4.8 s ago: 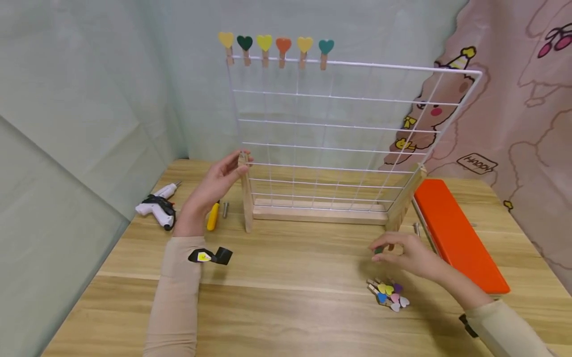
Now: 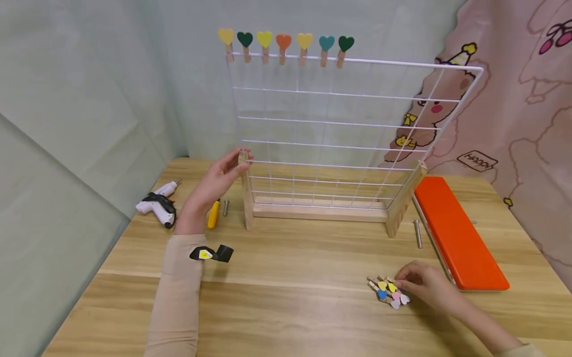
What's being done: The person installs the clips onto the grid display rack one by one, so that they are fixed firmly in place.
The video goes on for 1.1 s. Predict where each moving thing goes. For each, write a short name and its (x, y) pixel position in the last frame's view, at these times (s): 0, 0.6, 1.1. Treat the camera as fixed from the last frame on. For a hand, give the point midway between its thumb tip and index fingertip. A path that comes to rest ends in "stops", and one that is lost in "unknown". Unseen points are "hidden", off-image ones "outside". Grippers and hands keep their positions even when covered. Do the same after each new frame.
purple heart clip: (399, 283) (397, 281) (387, 206)
right hand: (387, 284) (389, 283) (379, 221)

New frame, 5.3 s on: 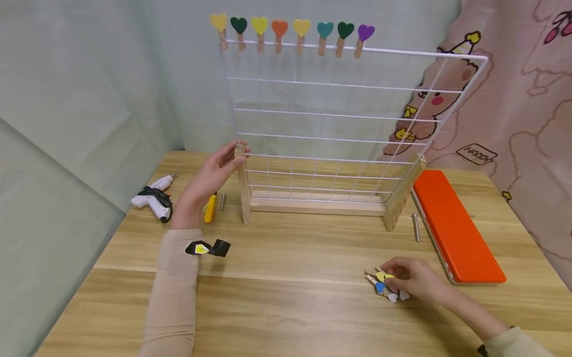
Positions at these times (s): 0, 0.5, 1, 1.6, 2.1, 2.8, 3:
bright yellow heart clip: (387, 276) (390, 274) (390, 219) (423, 21) (405, 9) (392, 27) (389, 37)
right hand: (374, 278) (378, 280) (382, 222) (415, 24) outside (391, 14) (387, 22)

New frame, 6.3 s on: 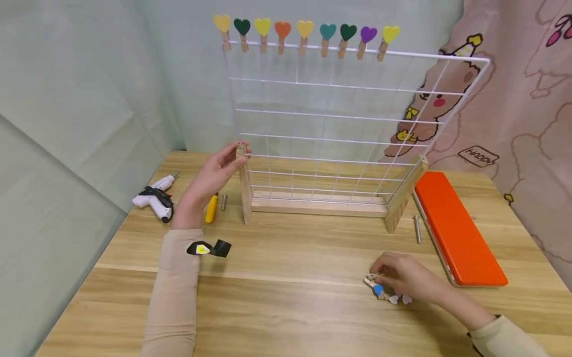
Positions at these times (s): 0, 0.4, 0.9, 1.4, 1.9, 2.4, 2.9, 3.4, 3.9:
pale yellow heart clip: (377, 277) (373, 252) (396, 139) (429, 25) (419, 17) (410, 37) (404, 46) stops
right hand: (366, 278) (362, 253) (388, 142) (424, 18) (417, 6) (413, 23) (403, 32) (403, 33) (409, 28)

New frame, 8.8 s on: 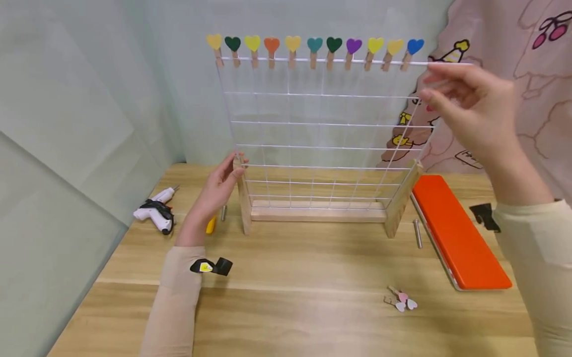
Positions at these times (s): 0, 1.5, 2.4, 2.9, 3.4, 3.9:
pink heart clip: (399, 295) (394, 290) (408, 212) (454, 91) (441, 47) (433, 54)
right hand: (414, 90) (382, 293) (394, 218) (449, 93) (448, 38) (438, 38)

